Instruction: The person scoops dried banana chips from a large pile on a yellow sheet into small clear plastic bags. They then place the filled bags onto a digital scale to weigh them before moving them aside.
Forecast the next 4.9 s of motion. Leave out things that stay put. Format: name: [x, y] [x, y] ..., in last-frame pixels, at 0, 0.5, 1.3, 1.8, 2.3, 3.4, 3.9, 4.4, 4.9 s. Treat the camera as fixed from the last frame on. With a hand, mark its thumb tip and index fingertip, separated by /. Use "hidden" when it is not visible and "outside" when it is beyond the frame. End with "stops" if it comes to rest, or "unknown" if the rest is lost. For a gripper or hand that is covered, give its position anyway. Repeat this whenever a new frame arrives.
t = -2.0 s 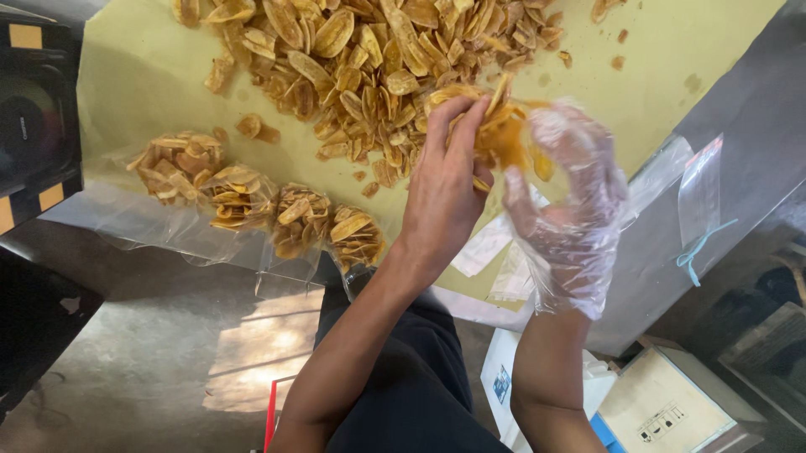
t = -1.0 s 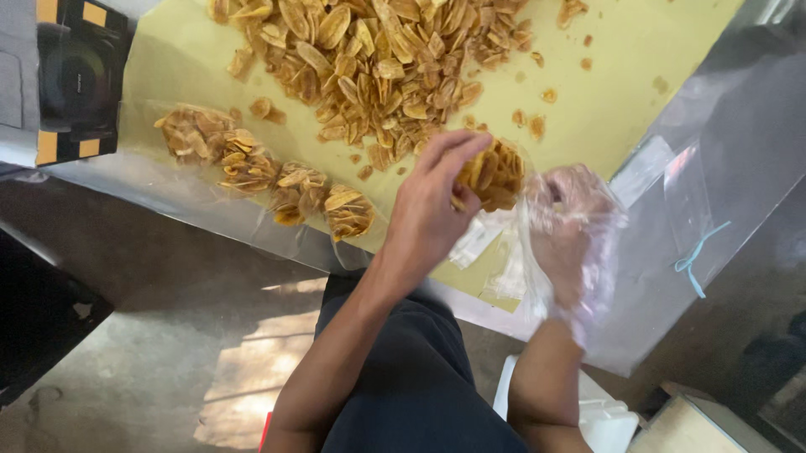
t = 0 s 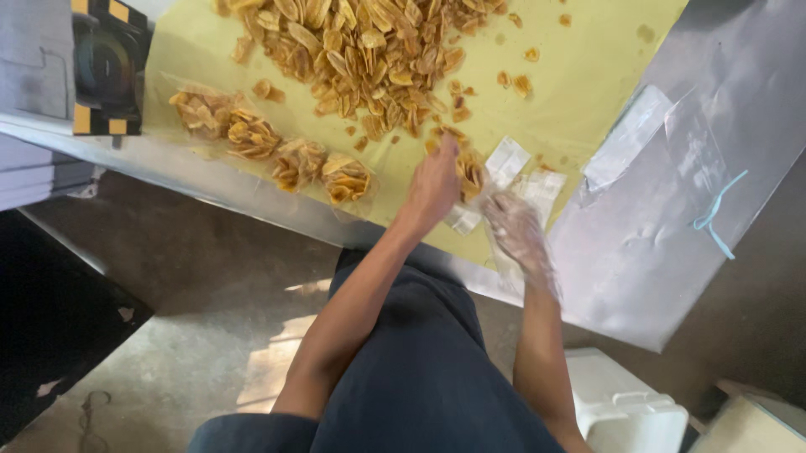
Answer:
clear bag of banana chips: [467, 176] [446, 226] [406, 253] [353, 227] [336, 230] [348, 223] stops
clear plastic bag for banana chips: hidden hidden hidden hidden hidden [510, 185] [523, 224] [528, 274] [517, 276]
stack of empty clear plastic bags: [538, 204] [538, 204] [538, 204] [538, 204] [523, 215] [522, 191] [562, 230] [568, 247] [543, 228]
left hand: [456, 169]/[454, 145] [431, 212]/[437, 192] [380, 236]/[369, 225] [349, 236]/[329, 225] [374, 244]/[359, 207] [444, 243]/[445, 210] [493, 243]/[493, 239] [506, 289]/[508, 285] [514, 283]/[517, 279]
right hand: [484, 208]/[493, 212] [465, 241]/[477, 241] [432, 245]/[441, 250] [482, 234]/[494, 238] [513, 241]/[519, 239] [468, 210]/[490, 209] [509, 276]/[518, 261] [525, 285]/[533, 272] [538, 262]/[525, 259]

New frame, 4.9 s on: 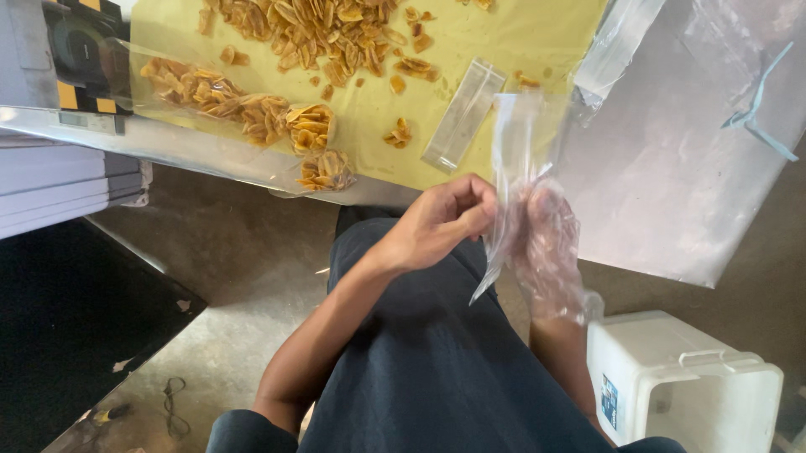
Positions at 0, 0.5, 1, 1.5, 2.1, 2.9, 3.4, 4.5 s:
clear plastic bag for banana chips: [501, 208] [450, 158] [474, 206] [490, 228] [483, 188] [485, 147] [465, 148] [345, 21]
left hand: [491, 210]/[496, 207] [463, 193]/[456, 170] [466, 192]/[449, 161] [472, 220]/[477, 196] [457, 199]/[472, 136] [494, 210]/[524, 168] [453, 166]/[458, 159] [328, 98]/[319, 46]
right hand: [526, 193]/[516, 193] [521, 153]/[530, 154] [492, 200]/[488, 189] [499, 198]/[500, 198] [485, 216]/[489, 189] [485, 144]/[501, 102] [471, 152]/[473, 125] outside

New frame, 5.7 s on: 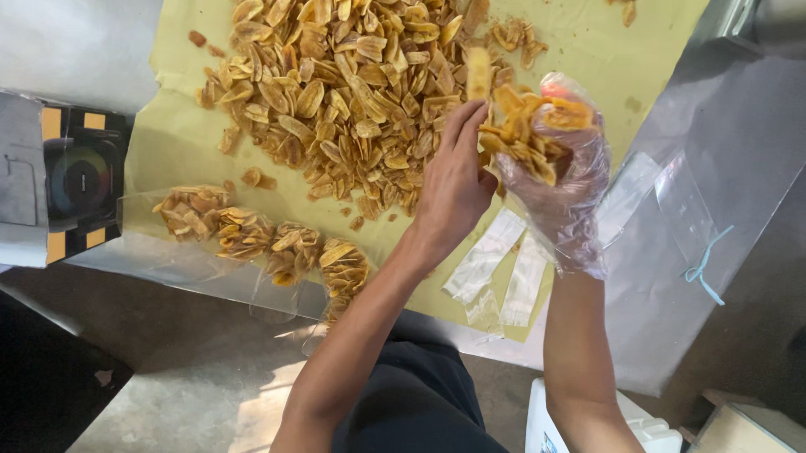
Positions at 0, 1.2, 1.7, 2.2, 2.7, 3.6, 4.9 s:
clear plastic bag for banana chips: [485, 157] [440, 147] [447, 146] [450, 145] [498, 200] outside outside
handful of banana chips: hidden [473, 80] [511, 121] hidden hidden hidden hidden
left hand: [481, 177]/[481, 103] [433, 170]/[439, 114] [446, 171]/[446, 115] [444, 172]/[451, 115] [476, 205]/[498, 168] outside outside
right hand: [504, 153]/[545, 123] [479, 84]/[495, 66] [482, 150]/[516, 141] [474, 161]/[494, 148] [528, 228]/[523, 228] [519, 286]/[519, 277] [238, 389]/[257, 380]

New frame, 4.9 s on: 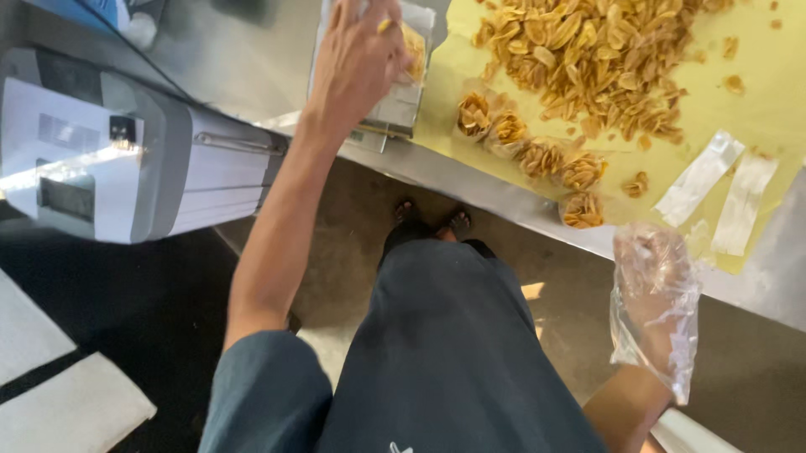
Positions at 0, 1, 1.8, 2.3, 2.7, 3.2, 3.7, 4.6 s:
clear plastic bag for banana chips: [407, 54] [438, 150] [432, 174] [390, 68] [392, 102] stops
left hand: [405, 58]/[390, 49] [448, 175]/[444, 166] [410, 150]/[413, 139] [391, 80]/[400, 64] [385, 112]/[384, 90] [348, 138]/[343, 123] [381, 100]/[375, 90] [356, 234]/[348, 223]
right hand: [621, 241]/[630, 239] [624, 306]/[630, 302] [618, 284]/[625, 277] [622, 269]/[630, 260] [569, 222]/[575, 207] [499, 81]/[500, 58] [434, 46]/[429, 44] [609, 51]/[618, 31]

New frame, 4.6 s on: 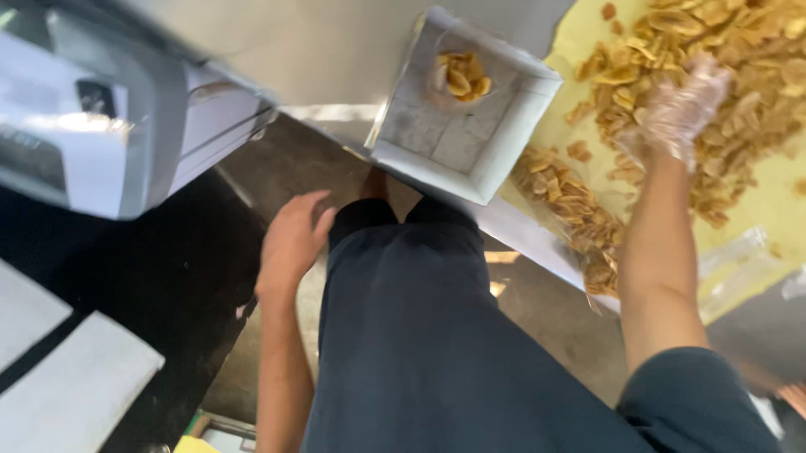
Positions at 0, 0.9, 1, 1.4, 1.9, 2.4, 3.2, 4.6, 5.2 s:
banana chip: hidden [456, 63] [434, 75] hidden hidden hidden hidden hidden hidden
few banana chips: hidden hidden hidden hidden hidden hidden hidden [438, 31] [576, 1]
left hand: [329, 213]/[321, 194] [386, 176]/[380, 156] [376, 181]/[368, 162] [323, 211]/[315, 195] [299, 234]/[287, 218] [322, 220]/[309, 200] [291, 246]/[277, 226] [304, 223]/[291, 203] [306, 224]/[294, 204]
right hand: [671, 83]/[693, 64] [479, 73]/[487, 68] [462, 73]/[463, 69] [501, 43]/[497, 41] [615, 86]/[635, 59] [647, 57]/[643, 67] [640, 52]/[658, 27] [441, 30]/[435, 16] outside

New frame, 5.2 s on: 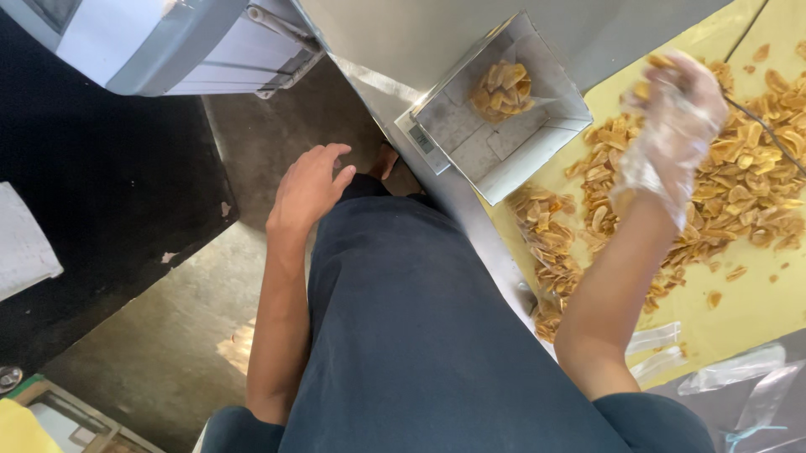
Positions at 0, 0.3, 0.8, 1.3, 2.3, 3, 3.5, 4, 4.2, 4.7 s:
clear plastic bag for banana chips: [502, 91] [502, 91] [502, 91] [502, 91] [502, 91] [554, 110] outside outside outside hidden
clear bag of banana chips: [536, 209] [536, 209] [536, 209] [536, 209] [536, 209] [536, 209] [536, 209] [536, 209] [543, 245] [601, 202]
few banana chips: [652, 73] [719, 150] [644, 101] hidden hidden hidden hidden hidden hidden hidden
left hand: [350, 170]/[345, 149] [360, 168]/[356, 147] [376, 163]/[373, 141] [348, 171]/[342, 151] [353, 155]/[350, 133] [541, 102]/[542, 95] outside [556, 212]/[586, 207] [561, 238]/[570, 238] [602, 194]/[599, 183]
right hand: [661, 65]/[665, 53] [718, 156]/[737, 145] [644, 104]/[647, 91] [603, 78]/[598, 76] [620, 173]/[637, 176] [646, 233]/[654, 216] [551, 372]/[556, 379] [543, 345]/[556, 346] [571, 346]/[589, 347] [639, 327]/[662, 318]

